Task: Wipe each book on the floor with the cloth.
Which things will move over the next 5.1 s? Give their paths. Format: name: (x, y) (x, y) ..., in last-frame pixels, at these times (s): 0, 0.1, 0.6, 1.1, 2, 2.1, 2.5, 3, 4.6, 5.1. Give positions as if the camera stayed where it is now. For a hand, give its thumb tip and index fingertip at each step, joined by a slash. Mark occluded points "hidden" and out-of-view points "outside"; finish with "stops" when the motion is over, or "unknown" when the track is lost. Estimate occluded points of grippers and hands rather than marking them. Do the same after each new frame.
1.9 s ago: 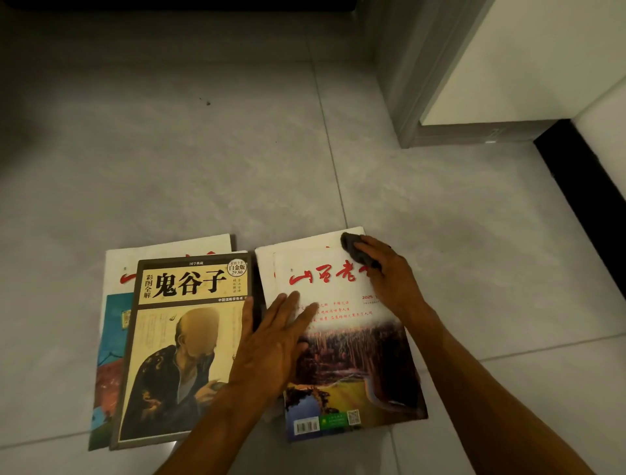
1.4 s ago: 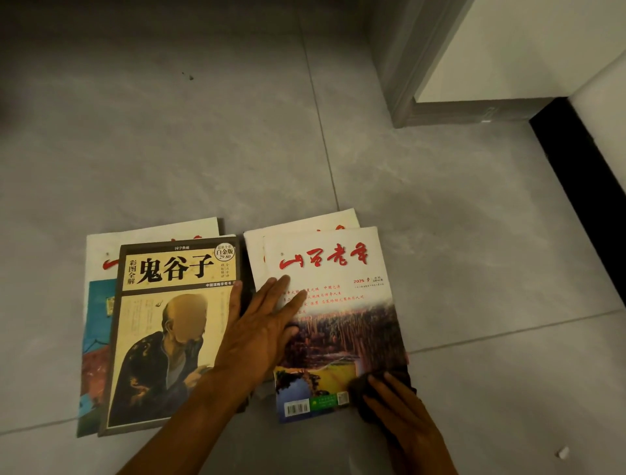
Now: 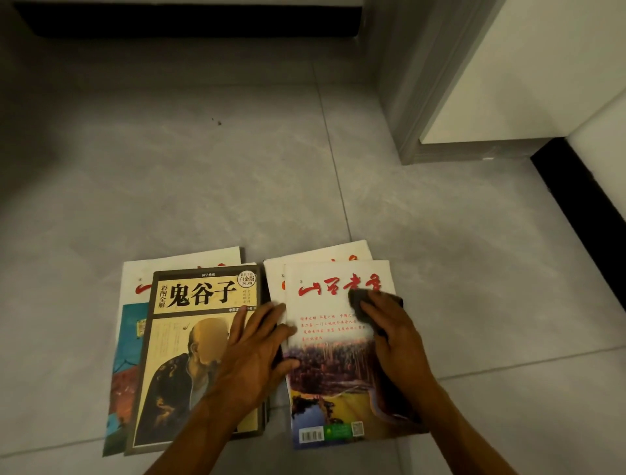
dark gray cloth: (373, 307) (370, 340) (353, 380) (353, 309) (329, 305) (384, 286) (304, 316) (379, 278) (460, 323) (369, 310)
magazine with dark forest landscape cover: (352, 349) (352, 349) (353, 379) (336, 364) (341, 351) (339, 351) (368, 350) (341, 348) (362, 327) (344, 352)
left hand: (302, 356)/(295, 333) (303, 354)/(296, 332) (325, 378)/(323, 342) (322, 325)/(326, 319) (307, 321)/(288, 320) (309, 317)/(279, 311) (303, 323)/(319, 335) (291, 308)/(291, 305) (310, 342)/(311, 332) (312, 370)/(296, 325)
right hand: (372, 332)/(364, 306) (370, 355)/(360, 330) (356, 369)/(352, 352) (368, 312)/(335, 285) (338, 311)/(327, 275) (376, 294)/(364, 269) (299, 325)/(292, 278) (362, 288)/(356, 252) (426, 355)/(421, 305) (356, 332)/(368, 293)

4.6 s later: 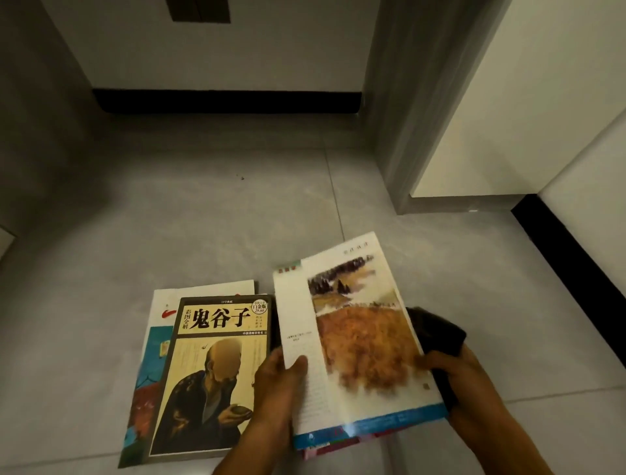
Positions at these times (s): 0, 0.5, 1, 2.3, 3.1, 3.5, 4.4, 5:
dark gray cloth: (438, 339) (365, 334) (348, 335) (354, 307) (289, 331) (292, 330) (324, 349) (322, 419)
magazine with dark forest landscape cover: (356, 341) (342, 368) (339, 364) (339, 364) (339, 364) (339, 364) (351, 371) (353, 370)
left hand: (312, 358)/(313, 350) (314, 389)/(301, 348) (319, 371)/(307, 376) (312, 393)/(280, 336) (315, 390)/(299, 348) (314, 379)/(295, 347) (323, 386)/(294, 328) (311, 374)/(303, 331)
right hand: (412, 367)/(406, 325) (354, 355)/(363, 319) (323, 371)/(336, 334) (352, 329)/(358, 295) (302, 345)/(282, 314) (301, 348)/(283, 316) (325, 379)/(313, 346) (329, 431)/(307, 398)

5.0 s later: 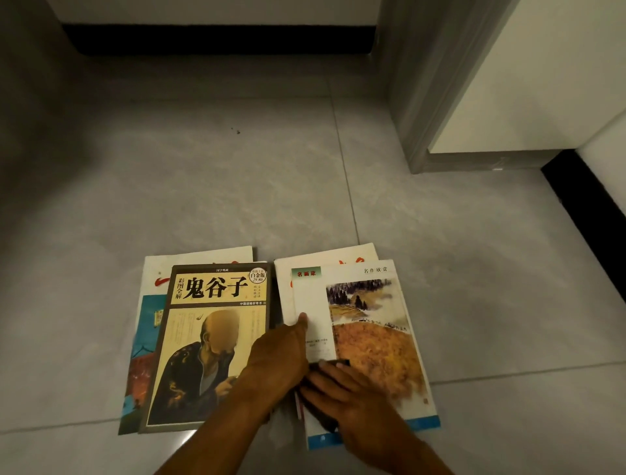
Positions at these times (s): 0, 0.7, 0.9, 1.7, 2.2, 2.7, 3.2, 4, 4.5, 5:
dark gray cloth: (325, 394) (362, 343) (321, 413) (367, 361) (337, 303) (368, 368) (393, 394) (323, 411) (312, 355) (353, 284)
magazine with dark forest landscape cover: (359, 350) (357, 351) (351, 352) stops
left hand: (313, 349)/(306, 304) (321, 320)/(317, 269) (312, 324)/(310, 267) (311, 331)/(320, 289) (321, 349)/(316, 285) (321, 348)/(324, 285) (320, 348)/(323, 285) (311, 320)/(314, 273) (314, 294)/(313, 267) (316, 334)/(321, 282)
right hand: (332, 405)/(309, 373) (363, 365)/(360, 328) (323, 446)/(298, 403) (371, 383)/(365, 347) (336, 325)/(332, 291) (361, 405)/(354, 352) (393, 418)/(380, 382) (325, 427)/(301, 399) (320, 376)/(298, 354) (366, 308)/(349, 286)

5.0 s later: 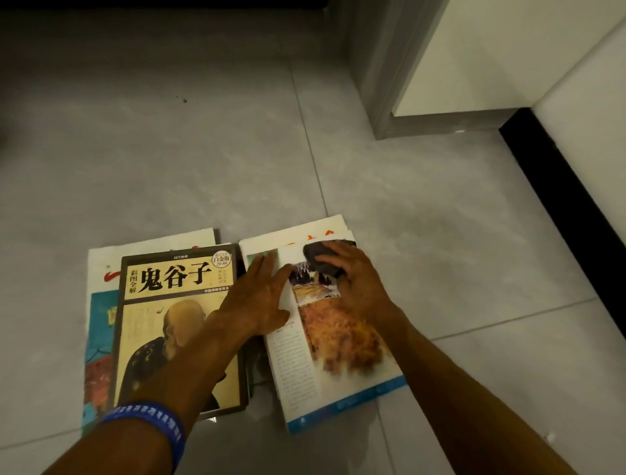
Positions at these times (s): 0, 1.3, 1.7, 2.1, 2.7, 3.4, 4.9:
dark gray cloth: (326, 257) (355, 263) (423, 288) (432, 274) (425, 269) (336, 237) (339, 249)
magazine with dark forest landscape cover: (326, 326) (317, 288) (332, 302) (319, 342) (332, 324) (348, 278) (373, 306)
left hand: (292, 312)/(292, 258) (318, 216)/(323, 215) (245, 201)/(253, 200) (267, 290)/(253, 302) (295, 287)/(288, 266) (315, 255)/(321, 251) (325, 244)/(332, 266)
right hand: (341, 280)/(322, 259) (328, 280)/(344, 233) (361, 302)/(371, 267) (386, 323)/(365, 276) (387, 266)/(386, 255) (347, 252)/(356, 188) (344, 257)/(344, 193)

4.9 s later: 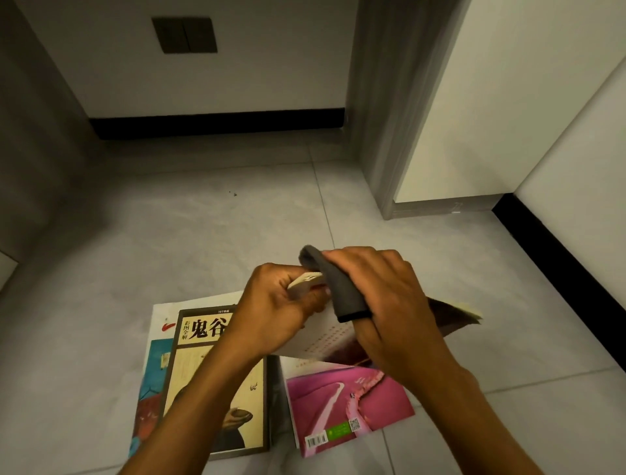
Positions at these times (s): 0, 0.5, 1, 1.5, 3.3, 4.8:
dark gray cloth: (335, 284) (449, 328) (416, 294) (400, 262) hidden (348, 353)
magazine with dark forest landscape cover: (360, 325) (326, 311) (332, 325) (331, 290) hidden (439, 336)
left hand: (330, 285)/(332, 296) (273, 273)/(271, 277) (295, 327)/(312, 307) (314, 271)/(303, 286) (320, 378)/(319, 358) (298, 382)/(288, 353)
right hand: (336, 286)/(339, 253) (437, 303)/(432, 285) (400, 279)/(389, 270) (391, 263)/(389, 243) unknown

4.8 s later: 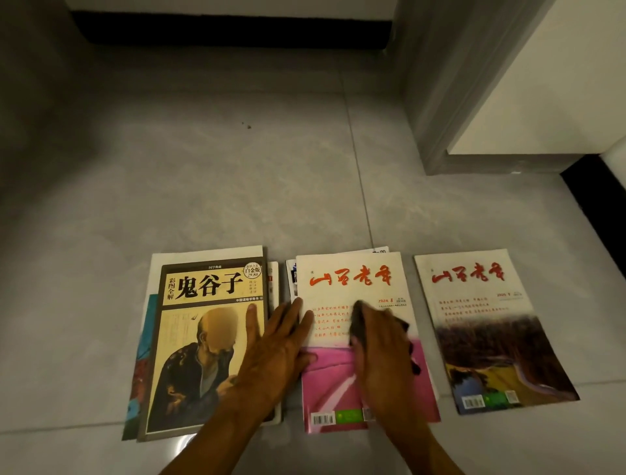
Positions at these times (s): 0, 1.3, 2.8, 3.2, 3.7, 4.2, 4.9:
dark gray cloth: (374, 331) (365, 308) (355, 261) (374, 263) (321, 271) (351, 391) (336, 367)
left hand: (313, 358)/(303, 322) (321, 363)/(303, 316) (326, 353)/(302, 294) (324, 361)/(297, 321) (330, 356)/(296, 293) (309, 354)/(309, 313) (311, 348)/(306, 298)
right hand: (343, 348)/(363, 309) (331, 331)/(337, 286) (344, 276)/(335, 247) (359, 274)/(360, 245) (311, 291)/(298, 265) (345, 433)/(323, 397) (334, 379)/(310, 357)

